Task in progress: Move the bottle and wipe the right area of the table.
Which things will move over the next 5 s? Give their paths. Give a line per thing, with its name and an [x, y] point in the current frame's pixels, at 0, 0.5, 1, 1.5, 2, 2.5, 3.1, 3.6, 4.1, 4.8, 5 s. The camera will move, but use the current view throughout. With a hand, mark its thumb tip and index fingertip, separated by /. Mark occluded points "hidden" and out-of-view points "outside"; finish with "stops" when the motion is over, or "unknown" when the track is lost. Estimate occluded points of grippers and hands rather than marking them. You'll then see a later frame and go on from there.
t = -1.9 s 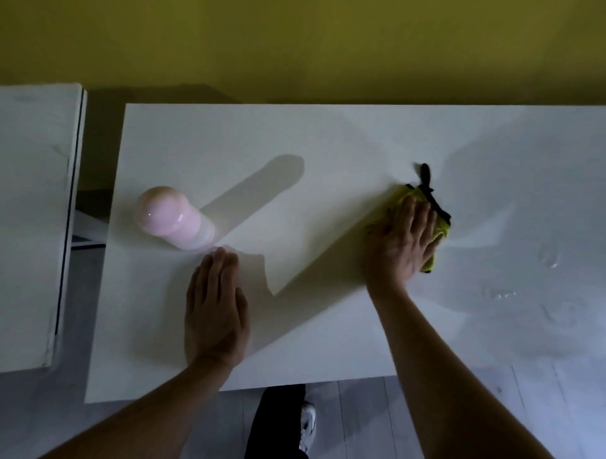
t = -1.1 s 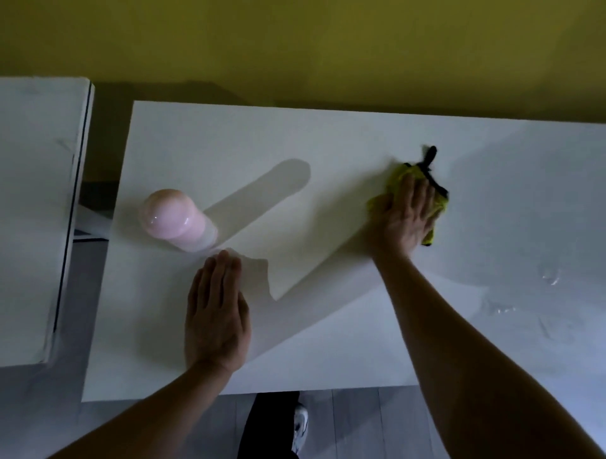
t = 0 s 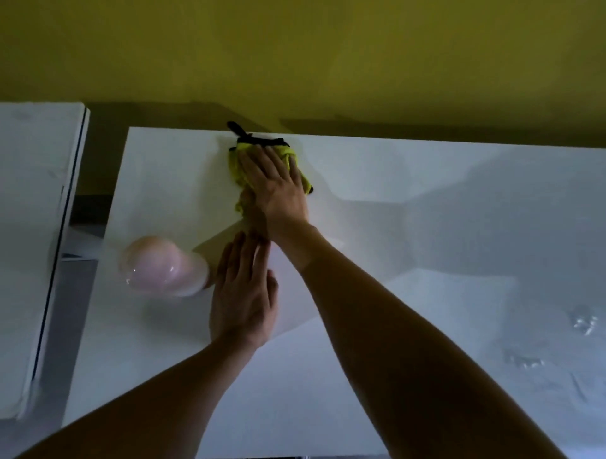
yellow-green cleaning cloth with black trim: [268, 172] [409, 156] [348, 148] [314, 229] [429, 322] [543, 405] [425, 370] [541, 335] [537, 288] [490, 236] [541, 230]
left hand: [267, 272]/[259, 235] [268, 267]/[261, 233] [268, 266]/[261, 234] [265, 267]/[260, 238] [267, 272]/[265, 239] [373, 350]/[370, 307] [372, 341]/[365, 302] [372, 341]/[364, 301] [372, 338]/[358, 297] [367, 319]/[357, 289] [358, 250]/[346, 214]
right hand: [247, 188]/[247, 152] [385, 154]/[410, 131] [326, 162]/[335, 128] [286, 246]/[295, 210] [399, 324]/[422, 292] [513, 403]/[535, 369] [393, 390]/[406, 344] [502, 340]/[535, 305] [515, 295]/[527, 258] [464, 249]/[476, 211] [517, 225]/[541, 203]

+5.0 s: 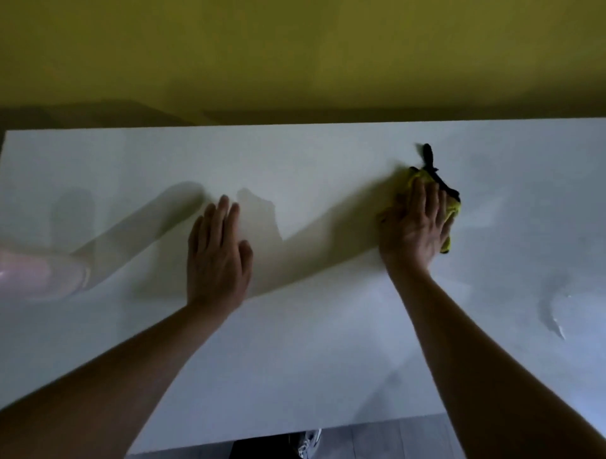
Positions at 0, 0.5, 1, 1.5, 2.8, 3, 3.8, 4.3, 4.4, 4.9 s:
yellow-green cleaning cloth with black trim: [424, 206] [332, 174] [262, 145] [417, 131] [461, 250] [447, 296] [483, 361] outside [547, 337] [590, 292]
left hand: [242, 241]/[230, 206] [240, 225]/[231, 191] [239, 225]/[229, 190] [244, 224]/[231, 189] [348, 310]/[347, 273] [383, 316]/[380, 279] stops
right hand: [399, 204]/[426, 180] [316, 190]/[318, 156] [243, 166]/[246, 129] [396, 125]/[416, 109] [427, 262]/[447, 226] [414, 314]/[429, 274] [452, 374]/[474, 332] [578, 346]/outside [512, 342]/[544, 309] [562, 292]/[581, 266]

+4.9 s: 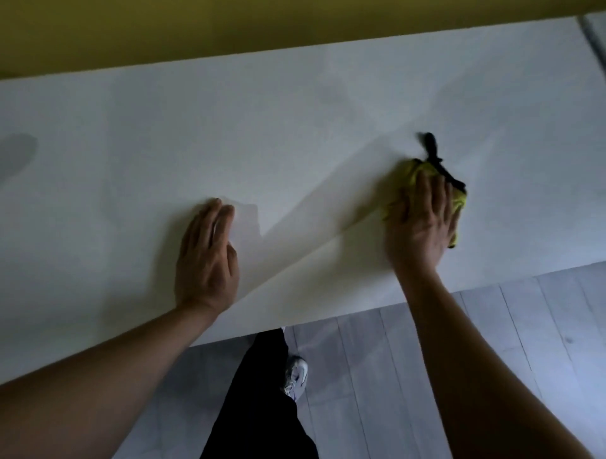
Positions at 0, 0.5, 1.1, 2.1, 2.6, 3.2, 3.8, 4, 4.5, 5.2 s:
yellow-green cleaning cloth with black trim: [429, 199] [266, 193] [298, 150] [318, 81] [253, 60] [302, 63] [387, 116] [323, 176] [469, 208] [556, 228]
left hand: [223, 242]/[223, 207] [226, 239]/[219, 210] [221, 178]/[219, 149] [229, 125]/[220, 95] [226, 131]/[216, 99] [229, 127]/[219, 95] [230, 125]/[222, 95] [231, 132]/[223, 103] [362, 213]/[361, 180] [367, 209]/[366, 174]
right hand: [402, 202]/[424, 175] [245, 212]/[247, 176] [271, 173]/[283, 129] [301, 97]/[303, 62] [236, 79]/[234, 47] [281, 83]/[291, 50] [359, 125]/[377, 96] [299, 198]/[307, 158] [443, 214]/[459, 186] [526, 232]/[553, 206]

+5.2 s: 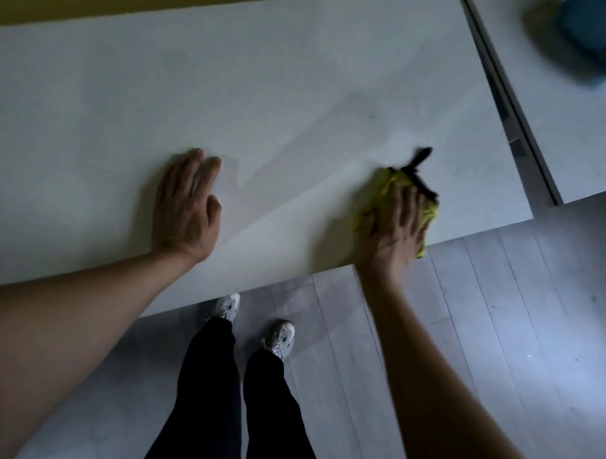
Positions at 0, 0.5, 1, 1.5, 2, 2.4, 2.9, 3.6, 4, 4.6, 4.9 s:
yellow-green cleaning cloth with black trim: [401, 209] [354, 195] [253, 173] [361, 136] [343, 99] [239, 99] [345, 65] [319, 28] [187, 31] [245, 21] [295, 11]
left hand: [209, 196]/[210, 158] [201, 193]/[195, 157] [202, 194]/[193, 155] [202, 192]/[192, 154] [202, 192]/[194, 155] [201, 193]/[194, 156] [184, 125]/[176, 91] [184, 115]/[172, 79] [182, 115]/[169, 80] [184, 117]/[172, 81] [225, 102]/[218, 71]
right hand: [374, 214]/[401, 186] [333, 213]/[339, 175] [218, 194]/[230, 156] [336, 144]/[360, 115] [325, 108]/[332, 82] [221, 125]/[221, 82] [318, 73]/[343, 43] [293, 21]/[320, 7] [177, 52]/[164, 18] [226, 45]/[225, 7] [274, 29]/outside

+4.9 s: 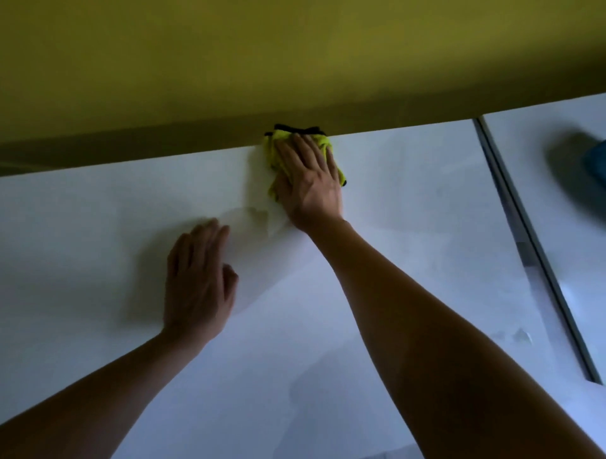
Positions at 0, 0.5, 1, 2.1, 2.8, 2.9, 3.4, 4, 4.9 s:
yellow-green cleaning cloth with black trim: [303, 160] [462, 137] [354, 171] [494, 202] [506, 245] [495, 251] [483, 312] [420, 363] [532, 334]
left hand: [222, 263]/[217, 226] [300, 244]/[294, 205] [300, 245]/[292, 207] [296, 243]/[294, 205] [297, 245]/[295, 207] [296, 245]/[295, 209] [297, 245]/[297, 210] [363, 353]/[361, 309] [353, 352]/[350, 309]
right hand: [280, 178]/[284, 143] [438, 143]/[453, 114] [331, 193]/[333, 157] [471, 206]/[487, 178] [484, 247]/[501, 220] [465, 256]/[484, 229] [454, 315]/[477, 284] [386, 374]/[403, 336] [528, 326]/[539, 316]

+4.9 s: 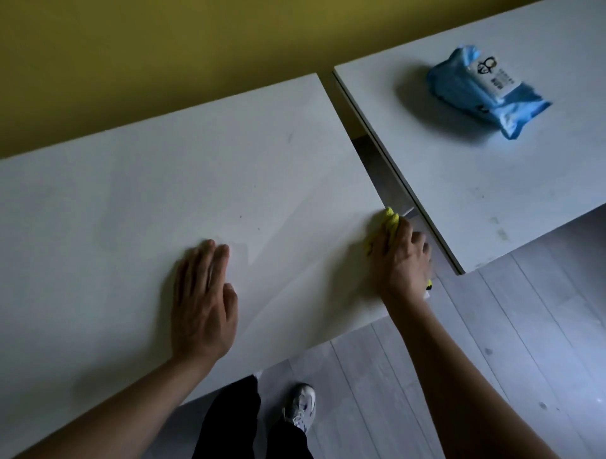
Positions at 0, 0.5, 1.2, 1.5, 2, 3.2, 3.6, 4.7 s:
yellow-green cleaning cloth with black trim: [395, 241] [355, 160] [331, 102] [373, 191] [327, 97] [354, 144] [409, 259] [420, 293]
left hand: [224, 285]/[219, 248] [253, 209]/[252, 177] [255, 204]/[254, 175] [254, 210]/[253, 178] [256, 206]/[254, 174] [256, 208]/[253, 175] [255, 207]/[253, 175] [190, 314]/[216, 282]
right hand: [385, 233]/[402, 225] [340, 160]/[362, 146] [313, 102]/[335, 91] [361, 191]/[376, 187] [312, 93]/[332, 88] [339, 143]/[356, 137] [399, 255]/[417, 252] [423, 286]/[436, 296]

